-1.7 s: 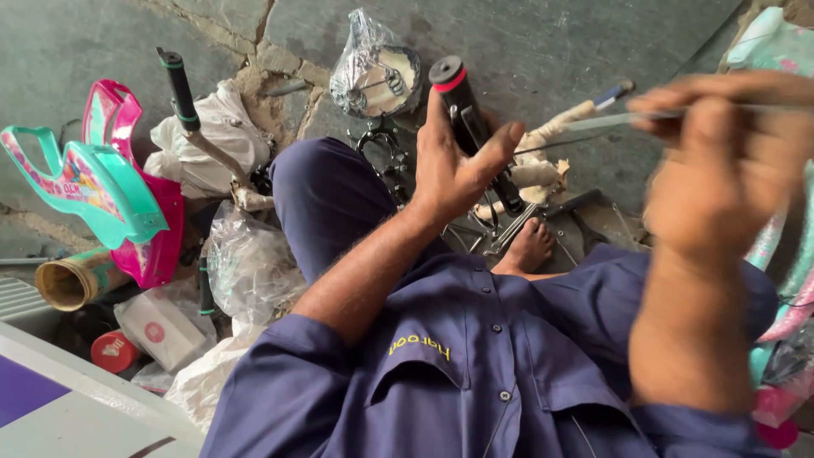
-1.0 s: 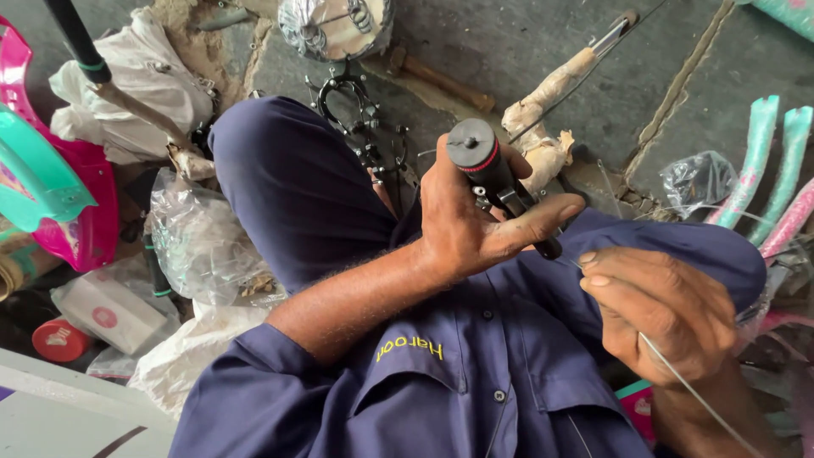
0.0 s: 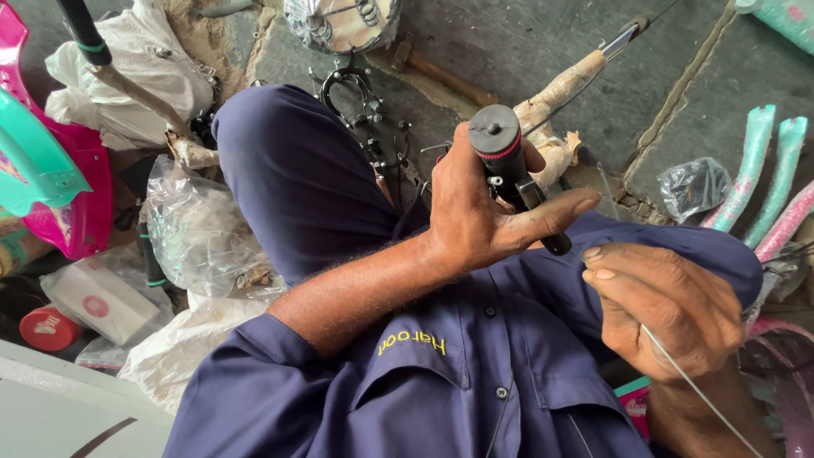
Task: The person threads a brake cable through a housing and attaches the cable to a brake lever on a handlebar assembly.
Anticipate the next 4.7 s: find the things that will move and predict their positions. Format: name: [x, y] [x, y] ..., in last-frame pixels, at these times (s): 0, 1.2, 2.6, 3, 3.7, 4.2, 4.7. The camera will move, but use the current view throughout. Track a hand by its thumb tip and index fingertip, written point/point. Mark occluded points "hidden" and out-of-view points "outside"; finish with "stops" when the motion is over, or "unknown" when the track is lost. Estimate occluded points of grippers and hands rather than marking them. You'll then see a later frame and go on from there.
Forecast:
handlebar with black and red grips and brake levers: [524, 172] [518, 161] [518, 108] [514, 99] [514, 86] [515, 83] [515, 77]
thin silver brake cable: [649, 332] [603, 282] [499, 45] [506, 39] [456, 134] [465, 135] [488, 122]
left hand: [587, 204]/[514, 147] [576, 182]/[502, 120] [522, 12]/outside [517, 4]/outside outside outside outside
right hand: [585, 263]/[608, 264] [569, 250]/[579, 224] [487, 158]/[484, 146] [493, 149]/[489, 135] [456, 172]/[462, 150] [465, 158]/[485, 133] [467, 165]/[476, 147]

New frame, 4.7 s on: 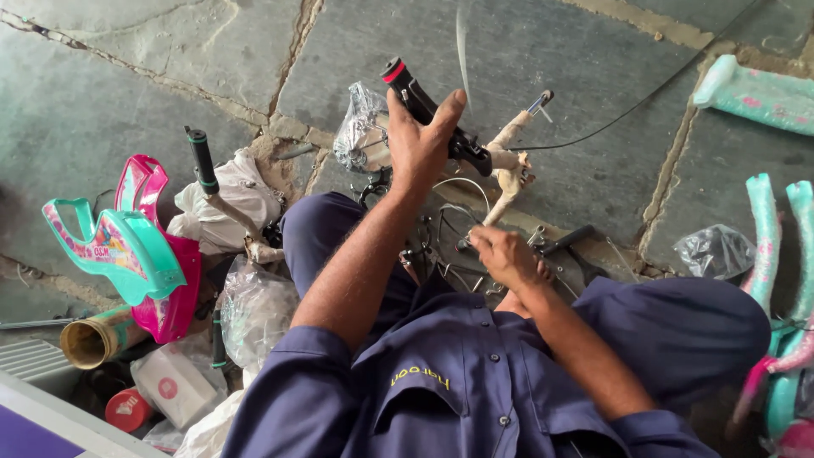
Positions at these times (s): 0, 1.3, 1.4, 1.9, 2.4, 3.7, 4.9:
handlebar with black and red grips and brake levers: [483, 158] [486, 159] [484, 158] [483, 158] [478, 165] [477, 155] [460, 149]
thin silver brake cable: [483, 197] [460, 206] [478, 224] [477, 215] [483, 128] [488, 129] [578, 260]
left hand: [460, 96]/[423, 96] [464, 95]/[426, 93] [462, 95]/[425, 93] [460, 98]/[424, 96] [467, 109]/[428, 109] [468, 102]/[430, 102] [424, 133]/[414, 121]
right hand: [471, 231]/[478, 218] [472, 209]/[469, 207] [458, 237]/[457, 234] [452, 270]/[458, 243] [487, 151]/[492, 139] [472, 172]/[482, 151] [640, 261]/[638, 252]

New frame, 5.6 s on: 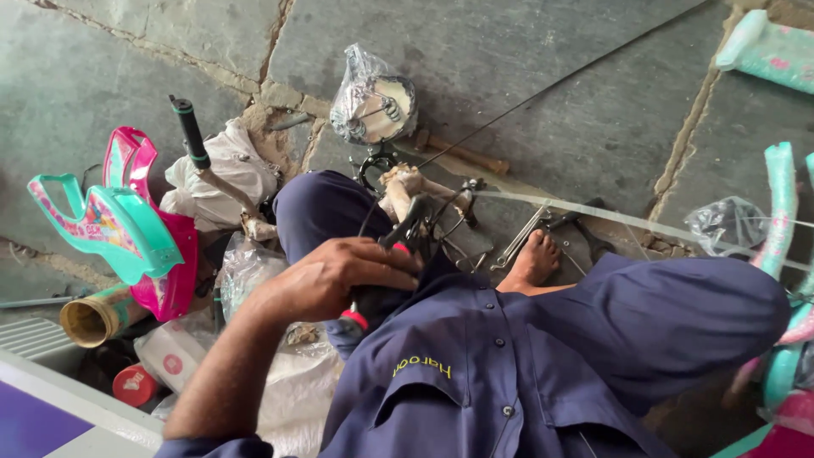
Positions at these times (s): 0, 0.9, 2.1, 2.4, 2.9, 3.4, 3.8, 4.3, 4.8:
handlebar with black and red grips and brake levers: [404, 216] [390, 240] [402, 282] stops
thin silver brake cable: [623, 219] [468, 294] [639, 233] [652, 152] [603, 193] [584, 195] [613, 199] [618, 210] [602, 221]
left hand: [371, 288]/[408, 271] [382, 355]/[417, 330] [516, 211]/[521, 196] [491, 194]/[498, 178] [505, 206]/[508, 191] [514, 215]/[514, 201] stops
right hand: [808, 250]/[781, 251] [403, 272]/[388, 259] [561, 212]/[556, 191] [792, 173]/[769, 168] [605, 191]/[603, 181] [540, 198]/[540, 192] [586, 196]/[590, 192] [574, 200]/[580, 194] [524, 221]/[540, 199]

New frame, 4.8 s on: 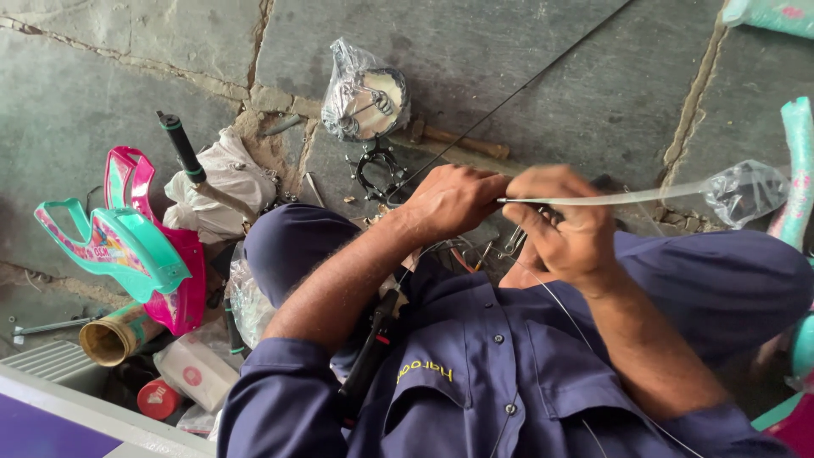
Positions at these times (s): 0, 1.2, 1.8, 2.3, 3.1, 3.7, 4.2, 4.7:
thin silver brake cable: [598, 200] [638, 200] [614, 214] [580, 217] [595, 327] [601, 161] [541, 153] [531, 158]
long black cable housing: [528, 84] [528, 84] [528, 84] [528, 84] [460, 83] [705, 58] [648, 69] [669, 69]
left hand: [506, 204]/[507, 188] [538, 175]/[535, 164] [475, 129]/[463, 128] [489, 144]/[482, 137] [552, 218]/[581, 207] [567, 231]/[583, 249] [541, 178]/[555, 198] [514, 203]/[521, 218]
right hand: [514, 207]/[529, 183] [621, 203]/[636, 180] [663, 233]/[660, 166] [575, 228]/[562, 200] [584, 126]/[568, 133] [715, 17]/[696, 46] [638, 73]/[648, 67] [633, 71]/[642, 71]

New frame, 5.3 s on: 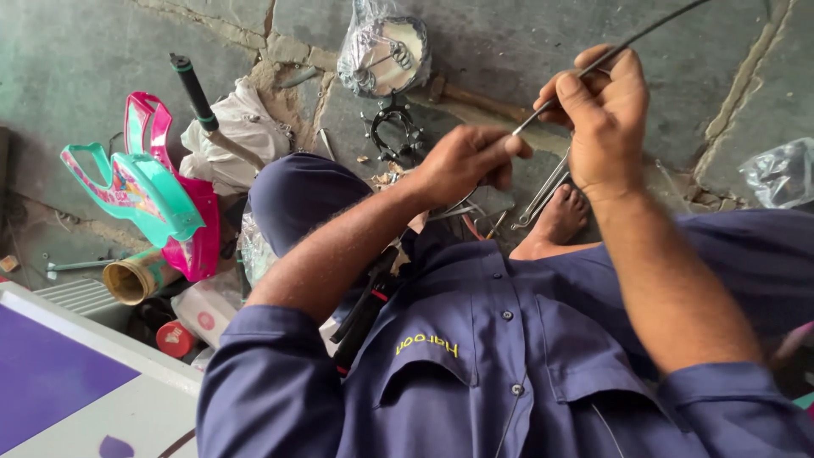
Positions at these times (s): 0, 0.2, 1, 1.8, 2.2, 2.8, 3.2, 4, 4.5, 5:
thin silver brake cable: [519, 130] [493, 133] [453, 156] [438, 188] hidden hidden hidden hidden hidden hidden
long black cable housing: [630, 41] [637, 37] [574, 86] [557, 86] [567, 80] [491, 174] [482, 165] [491, 134] [568, 122] [540, 104]
left hand: [512, 148]/[519, 160] [479, 158]/[483, 177] [438, 173]/[441, 170] [419, 134]/[419, 132] [453, 142]/[446, 132] [456, 127]/[461, 143] [464, 128]/[470, 131] [453, 119]/[460, 135] [479, 149]/[479, 160] [462, 138]/[459, 158]
right hand: [579, 69]/[596, 60] [581, 67]/[599, 60] [515, 113]/[520, 111] [436, 195]/[430, 195] [438, 198]/[434, 196] [598, 126]/[598, 130] [595, 205]/[600, 198] [593, 227]/[576, 221] [692, 111]/[715, 96] [755, 94]/[767, 77]

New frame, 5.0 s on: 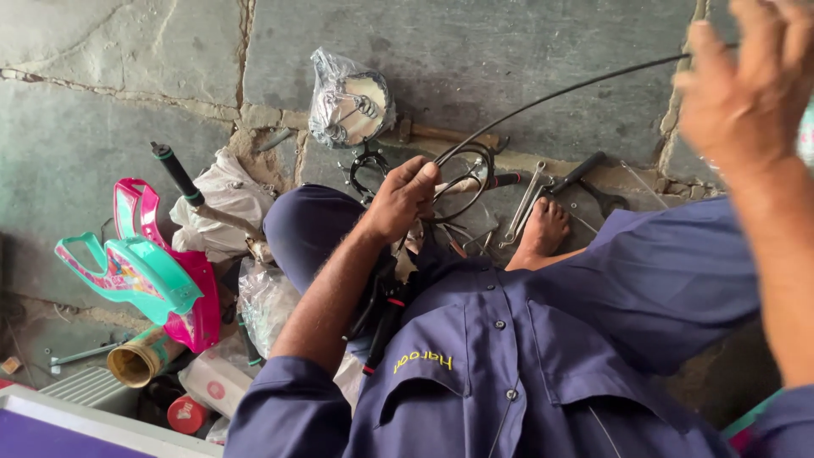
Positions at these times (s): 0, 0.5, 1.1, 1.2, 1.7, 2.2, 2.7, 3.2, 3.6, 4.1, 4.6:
long black cable housing: [496, 125] [470, 137] [450, 149] [446, 156] [468, 159] [460, 160] [464, 155] [487, 150] [492, 151] stops
left hand: [432, 165]/[434, 183] [426, 159]/[430, 180] [412, 155]/[418, 169] [404, 151]/[412, 169] [418, 158]/[423, 179] [406, 155]/[415, 176] [398, 145]/[412, 166] [446, 186]/[446, 158] [443, 184]/[440, 191] [435, 182]/[433, 178] [451, 185]/[471, 169]
right hand: [687, 85]/[692, 70] [434, 123]/[497, 68] [466, 176]/[455, 164] [466, 184]/[457, 173] [559, 105]/[571, 106] [537, 140]/[567, 111] [508, 140]/[474, 131] [486, 173]/[484, 138] [506, 159]/[526, 131] [511, 142]/[529, 119] [525, 139]/[544, 116]

